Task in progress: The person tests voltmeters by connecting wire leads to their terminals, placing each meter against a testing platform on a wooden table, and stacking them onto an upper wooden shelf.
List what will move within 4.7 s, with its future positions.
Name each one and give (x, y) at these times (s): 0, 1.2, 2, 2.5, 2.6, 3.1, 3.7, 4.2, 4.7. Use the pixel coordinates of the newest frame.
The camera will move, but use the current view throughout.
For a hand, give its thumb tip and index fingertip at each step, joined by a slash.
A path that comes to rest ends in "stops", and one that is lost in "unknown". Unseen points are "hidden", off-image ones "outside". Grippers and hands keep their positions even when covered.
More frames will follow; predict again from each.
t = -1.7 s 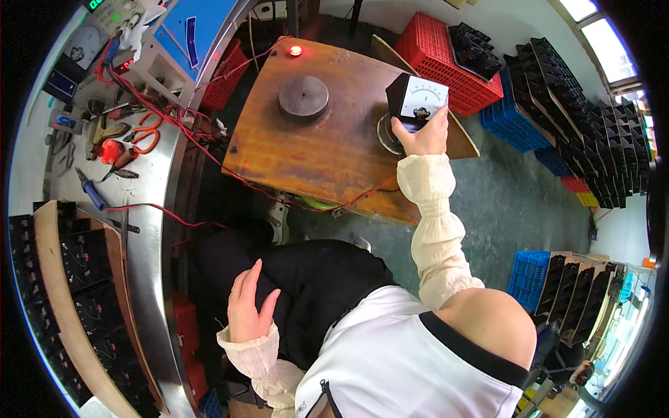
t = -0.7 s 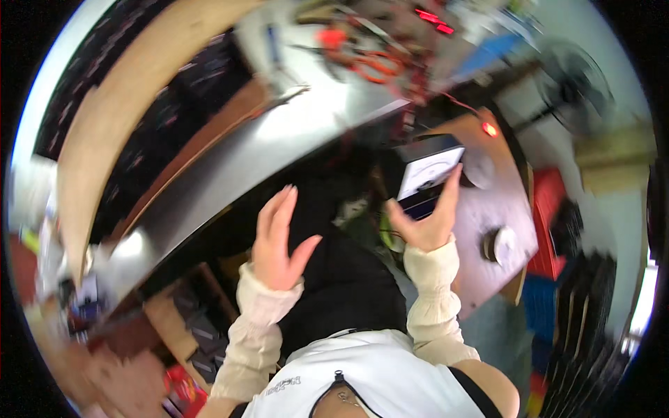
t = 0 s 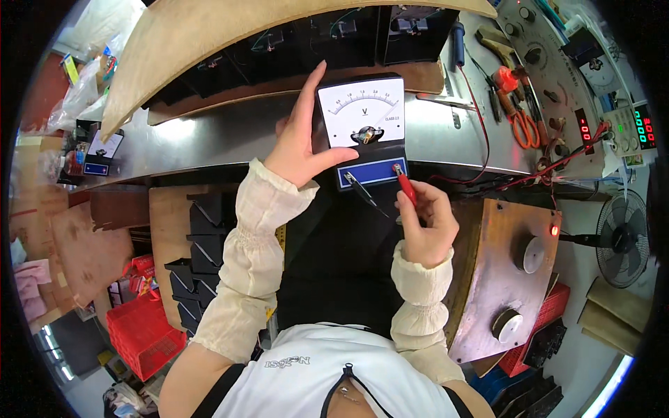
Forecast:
black voltmeter with white dial: (364, 127) (267, 174) hidden hidden hidden hidden hidden (174, 258) (174, 258)
black voltmeter with white dial: hidden hidden hidden hidden hidden hidden (102, 24) (361, 124) (365, 132)
red alligator clip lead: (406, 186) (388, 231) (416, 227) (413, 228) (409, 234) (415, 232) (424, 231) (436, 226) (381, 213)
black alligator clip lead: (361, 190) (373, 226) hidden hidden hidden hidden (415, 224) (425, 217) (364, 191)
left hand: (354, 159)/(319, 69) (277, 182)/(214, 164) (178, 236)/(174, 239) outside outside outside (134, 89)/(146, 51) (391, 204)/(399, 171) (357, 159)/(329, 70)
right hand: (398, 197)/(411, 183) (370, 228)/(375, 223) (398, 224)/(408, 219) (397, 225)/(408, 221) (393, 230)/(404, 225) (403, 228)/(413, 227) (409, 227)/(419, 224) (414, 216)/(425, 213) (368, 205)/(375, 199)

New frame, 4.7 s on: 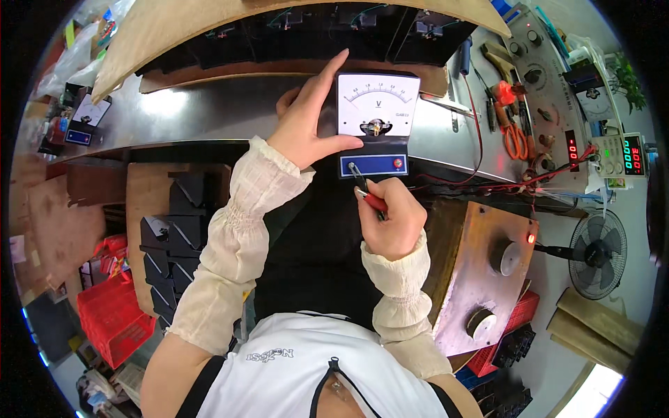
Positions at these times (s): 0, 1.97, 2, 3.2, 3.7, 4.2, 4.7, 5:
black voltmeter with white dial: (376, 120) (497, 332) (496, 331) (493, 327) (520, 275) (529, 256) (387, 129) (391, 127)
red alligator clip lead: (375, 203) hidden hidden hidden hidden hidden hidden (406, 188)
left hand: (356, 148)/(344, 56) (392, 236)/(425, 213) (393, 236)/(426, 214) (368, 256)/(404, 237) (344, 236)/(376, 214) (330, 214)/(347, 184) (365, 167)/(342, 83) (364, 154)/(353, 66)
right hand: (363, 194)/(371, 189) (483, 315)/(500, 343) (482, 317)/(498, 344) (481, 312)/(490, 346) (504, 265)/(522, 296) (513, 243)/(529, 267) (355, 178)/(428, 122) (397, 193)/(435, 170)

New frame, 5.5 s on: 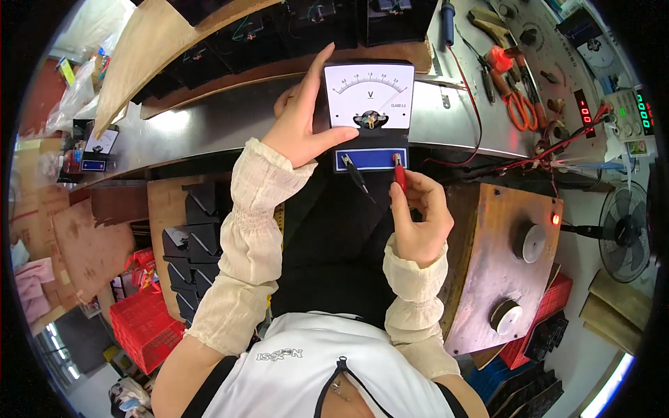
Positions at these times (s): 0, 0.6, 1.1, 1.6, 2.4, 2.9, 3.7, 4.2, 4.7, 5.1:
black voltmeter with white dial: (369, 110) (371, 111) (375, 112) (135, 212) hidden hidden (172, 237) stops
black voltmeter with white dial: outside outside outside outside outside outside (330, 85) (358, 93) (309, 92) (312, 85)
red alligator clip lead: (399, 176) (406, 178) (464, 193) (373, 205) (414, 213) (382, 220) (417, 201) (393, 155) (420, 221) (421, 224)
black alligator clip lead: (355, 176) (355, 176) (382, 183) hidden hidden hidden (401, 186) (376, 150) (411, 216) (410, 219)
left hand: (354, 138)/(329, 50) (355, 141)/(332, 52) (363, 140)/(320, 79) (151, 213)/(120, 211) (193, 209)/(190, 198) unknown
right hand: (393, 187)/(406, 174) (393, 183)/(408, 178) (439, 193)/(448, 185) (354, 205)/(361, 197) (396, 208)/(403, 201) (363, 217)/(371, 206) (390, 190)/(403, 185) (369, 143)/(382, 142) (399, 214)/(407, 211) (397, 218)/(412, 213)

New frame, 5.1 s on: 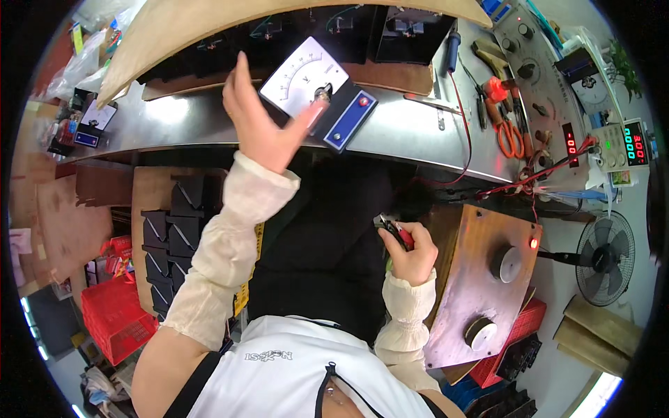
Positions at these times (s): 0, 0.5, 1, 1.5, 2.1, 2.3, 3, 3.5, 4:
black voltmeter with white dial: (317, 92) (376, 128) (375, 126) (372, 123) (401, 152) (459, 234) (495, 336) stops
red alligator clip lead: (405, 237) (379, 212) (389, 212) (404, 184) hidden hidden hidden hidden hidden
black alligator clip lead: (393, 232) (356, 186) (348, 181) stops
left hand: (308, 98)/(252, 57) (367, 156)/(357, 66) (357, 147)/(350, 67) (358, 150)/(350, 65) (372, 180)/(381, 100) (384, 239)/(424, 185) (385, 253)/(426, 232) (380, 254)/(423, 233) (372, 255)/(414, 233)
right hand: (381, 231)/(396, 227) (355, 199)/(368, 194) (373, 210)/(389, 205) (397, 186)/(409, 185) (350, 191)/(440, 160) (422, 250)/(489, 261) (480, 320)/(489, 356) (478, 319)/(490, 355) (480, 321)/(494, 353)

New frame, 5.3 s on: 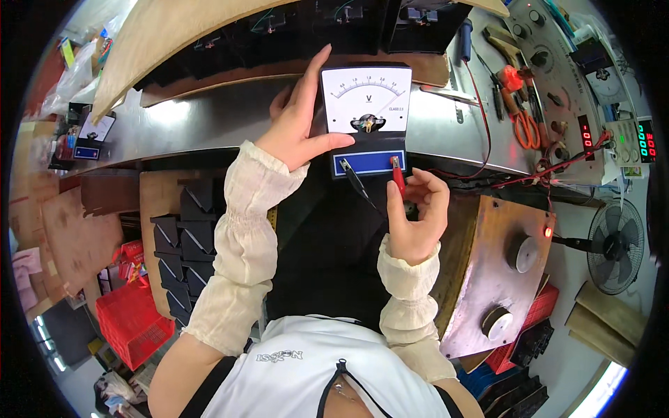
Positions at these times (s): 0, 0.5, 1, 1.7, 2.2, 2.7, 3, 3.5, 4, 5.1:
black voltmeter with white dial: (367, 115) (368, 114) (375, 123) (541, 251) (533, 247) (373, 119) (373, 119) (376, 114) (377, 138) hidden
red alligator clip lead: (398, 178) (403, 176) (410, 181) hidden hidden (400, 179) (405, 181) (406, 180) (417, 219) (416, 221)
black alligator clip lead: (354, 180) (354, 180) (354, 180) (354, 180) (354, 180) (354, 180) (354, 180) (354, 180) (391, 207) (404, 213)
left hand: (351, 146)/(326, 54) (357, 144)/(328, 54) (360, 156)/(336, 66) (382, 209)/(391, 210) (388, 220)/(394, 170) (354, 147)/(336, 63) (357, 149)/(330, 61) (362, 148)/(341, 51) (361, 163)/(318, 104) (190, 189)/(189, 160)
right hand: (389, 187)/(414, 172) (395, 187)/(409, 176) (398, 187)/(416, 180) (522, 243)/(545, 274) (507, 229)/(546, 257) (384, 178)/(432, 141) (397, 194)/(413, 179) (395, 190)/(410, 180) (401, 214)/(407, 206) (397, 213)/(406, 209)

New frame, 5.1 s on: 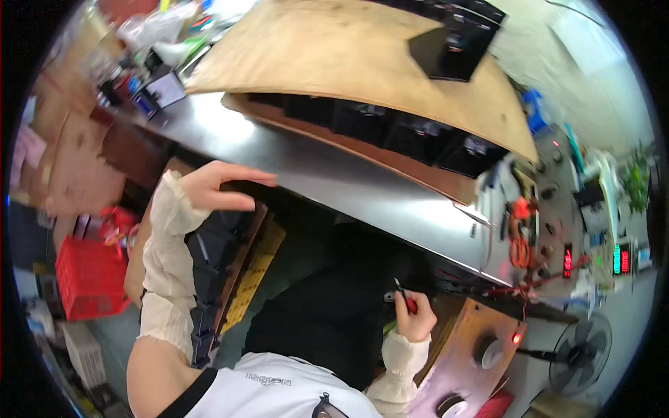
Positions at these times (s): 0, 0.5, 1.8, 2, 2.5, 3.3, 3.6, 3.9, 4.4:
black voltmeter with white dial: (462, 42) (488, 62) (423, 215) (421, 214) (418, 214) (463, 353) (458, 417) stops
red alligator clip lead: (410, 304) (403, 313) (401, 282) (423, 281) (426, 269) hidden hidden hidden hidden
black alligator clip lead: (402, 295) (395, 302) (390, 262) (387, 260) (387, 260) hidden hidden hidden hidden
left hand: (251, 201)/(258, 176) (486, 58)/(479, 37) (401, 229)/(421, 161) (401, 229)/(420, 160) (401, 233)/(417, 160) (400, 328)/(432, 317) (405, 331)/(417, 334) (408, 331)/(412, 332) (406, 327)/(415, 327)
right hand: (396, 293)/(404, 293) (390, 303)/(399, 303) (381, 269)/(403, 268) (411, 279)/(425, 279) (418, 269)/(428, 267) (436, 352)/(474, 375) (448, 402)/outside stops

